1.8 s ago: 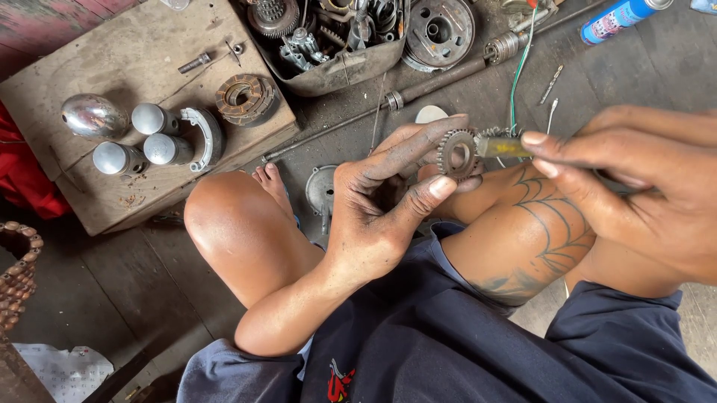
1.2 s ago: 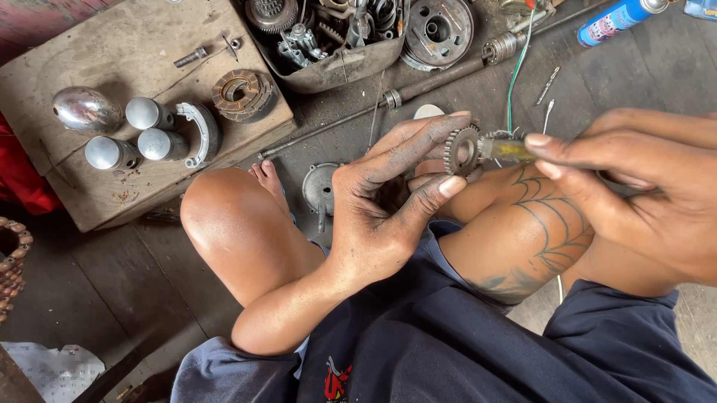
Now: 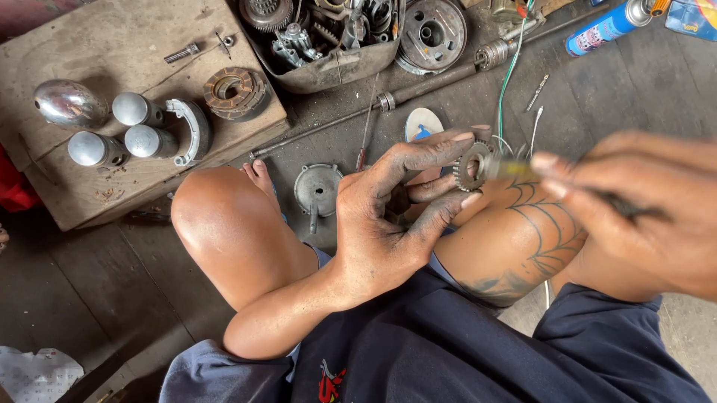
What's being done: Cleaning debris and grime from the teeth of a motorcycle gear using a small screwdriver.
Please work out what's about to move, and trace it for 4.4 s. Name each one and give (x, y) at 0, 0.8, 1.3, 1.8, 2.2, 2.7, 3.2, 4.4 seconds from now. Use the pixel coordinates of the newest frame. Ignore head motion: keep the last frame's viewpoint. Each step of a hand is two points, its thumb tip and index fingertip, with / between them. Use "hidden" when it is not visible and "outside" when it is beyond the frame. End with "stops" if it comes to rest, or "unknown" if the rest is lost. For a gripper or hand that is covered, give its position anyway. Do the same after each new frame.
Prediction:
small metal gear: (474, 167) (472, 169) (472, 173) (471, 174) (470, 173) (478, 171) (484, 178) (484, 183)
small wire brush with yellow handle: (518, 169) (523, 168) (514, 194) (518, 178) (516, 193) (519, 193) (525, 198) (525, 176)
left hand: (469, 189)/(458, 146) (474, 200)/(446, 177) (469, 201)/(433, 190) (471, 198)/(458, 165) (472, 199)/(457, 163) (471, 199)/(462, 154) (479, 209)/(476, 155) (482, 212)/(478, 153)
right hand: (550, 185)/(536, 158) (554, 182)/(540, 162) (554, 210)/(539, 189) (558, 193)/(542, 177) (561, 215)/(547, 194) (558, 207)/(544, 182) (560, 206)/(547, 191) (552, 191)/(541, 166)

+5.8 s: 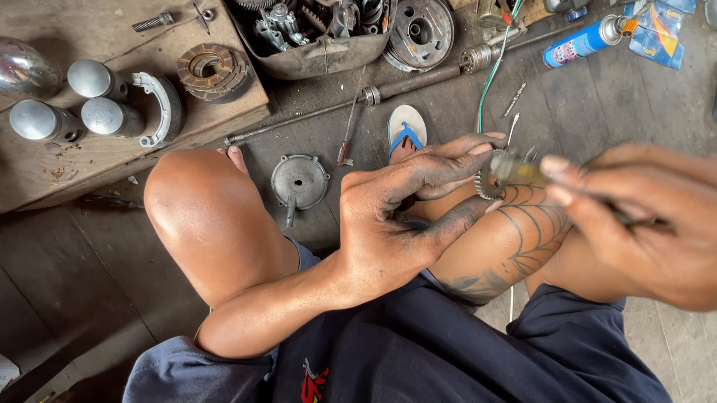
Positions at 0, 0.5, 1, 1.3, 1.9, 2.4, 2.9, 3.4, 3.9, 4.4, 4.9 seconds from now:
small metal gear: (490, 177) (490, 179) (493, 181) (493, 180) (496, 181) (511, 209) (491, 159) (472, 162) (472, 157) (484, 169) (453, 163)
small wire brush with yellow handle: (529, 170) (523, 181) (526, 184) (524, 187) (526, 181) (648, 178) (551, 169) (552, 139) (564, 128) (572, 130) (553, 174)
left hand: (491, 206)/(480, 163) (488, 205)/(480, 165) (490, 208)/(488, 158) (491, 205)/(486, 157) (492, 207)/(489, 161) (498, 241)/(482, 214) (494, 199)/(477, 144) (466, 203)/(442, 141) (416, 141)/(435, 142) (479, 202)/(483, 124) (441, 191)/(447, 125)
right hand: (555, 186)/(549, 166) (550, 202)/(542, 171) (552, 204)/(544, 173) (552, 206)/(542, 179) (555, 201)/(544, 173) (618, 216)/(636, 164) (514, 189)/(562, 77) (513, 173)/(552, 70) (508, 165)/(565, 75) (523, 156)/(576, 70) (566, 185)/(585, 173)

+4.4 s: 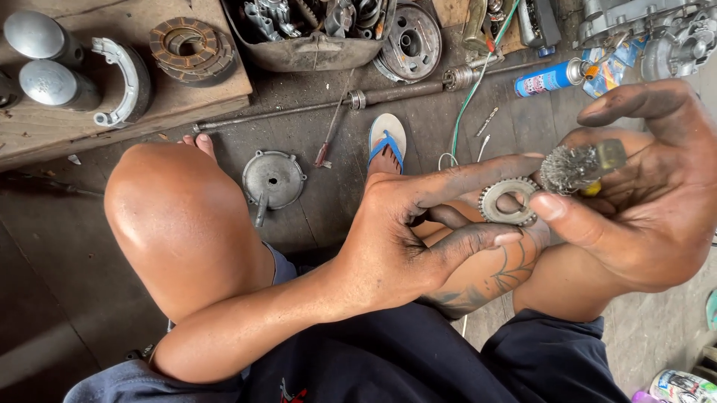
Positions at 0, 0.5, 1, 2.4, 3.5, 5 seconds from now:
small metal gear: (510, 203) (501, 201) (492, 192) (466, 177) (481, 186) (488, 203)
small wire brush with yellow handle: (590, 174) (572, 214) (508, 214) (486, 182) (569, 196) (519, 203)
left hand: (516, 239)/(525, 161) (482, 226)/(499, 161) (476, 223)/(498, 153) (452, 199)/(482, 153) (478, 214)/(485, 154) (490, 229)/(491, 176)
right hand: (538, 191)/(602, 118) (583, 226)/(604, 217) (548, 245)/(522, 211) (512, 196)/(510, 180) (577, 205)/(575, 167) (561, 208)/(535, 187)

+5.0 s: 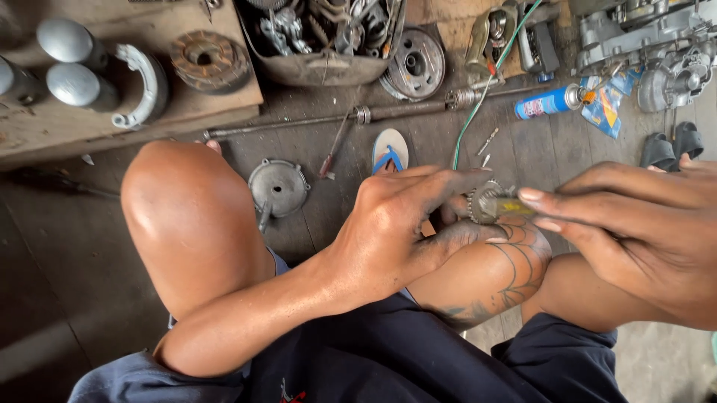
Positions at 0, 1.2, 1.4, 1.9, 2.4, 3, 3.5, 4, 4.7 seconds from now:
small wire brush with yellow handle: (512, 206) (504, 210) (509, 215) (505, 207) (502, 214) (504, 213) (502, 210) (507, 219) (508, 227)
left hand: (484, 228)/(486, 178) (502, 243)/(500, 179) (497, 243)/(492, 181) (493, 241)/(494, 183) (496, 244)/(493, 184) (500, 247)/(496, 186) (497, 248)/(496, 184) (489, 239)/(492, 183) (495, 244)/(496, 189)
right hand: (552, 211)/(528, 191) (547, 226)/(518, 196) (551, 225)/(524, 197) (557, 219)/(522, 191) (544, 229)/(518, 198) (548, 225)/(520, 196) (537, 228)/(522, 197) (549, 235)/(521, 202) (559, 234)/(528, 214)

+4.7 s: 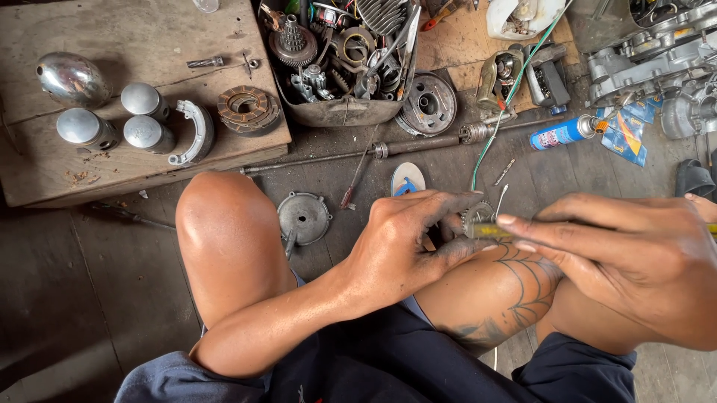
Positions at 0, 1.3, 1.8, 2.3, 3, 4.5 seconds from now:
small wire brush with yellow handle: (493, 231) (495, 217) (494, 228) (495, 231) (495, 218) (494, 214)
left hand: (485, 247)/(481, 200) (483, 248)/(483, 197) (480, 247)/(481, 199) (481, 243)/(483, 194) (481, 247)/(482, 197) (473, 233)/(495, 186)
right hand: (538, 236)/(507, 217) (533, 230)/(514, 207) (532, 242)/(508, 214) (544, 244)/(515, 230) (528, 235)/(510, 204) (530, 234)/(511, 206)

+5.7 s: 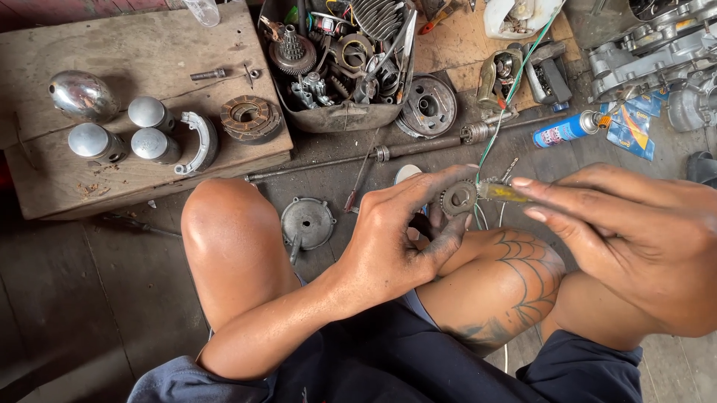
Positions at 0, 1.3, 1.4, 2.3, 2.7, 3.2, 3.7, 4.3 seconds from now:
small wire brush with yellow handle: (505, 193) (480, 213) (481, 208) (477, 208) (480, 208) (486, 200) (498, 200) (501, 204)
left hand: (461, 222)/(472, 170) (469, 234)/(476, 181) (470, 233)/(478, 180) (471, 233)/(474, 183) (469, 234)/(475, 180) (471, 233)/(473, 179) (476, 228)/(472, 177) (474, 223)/(470, 173)
right hand: (538, 205)/(521, 181) (511, 231)/(493, 205) (513, 227)/(498, 198) (507, 228)/(492, 200) (515, 224)/(499, 200) (515, 217)/(500, 193) (527, 214)/(518, 192) (529, 218)/(517, 193)

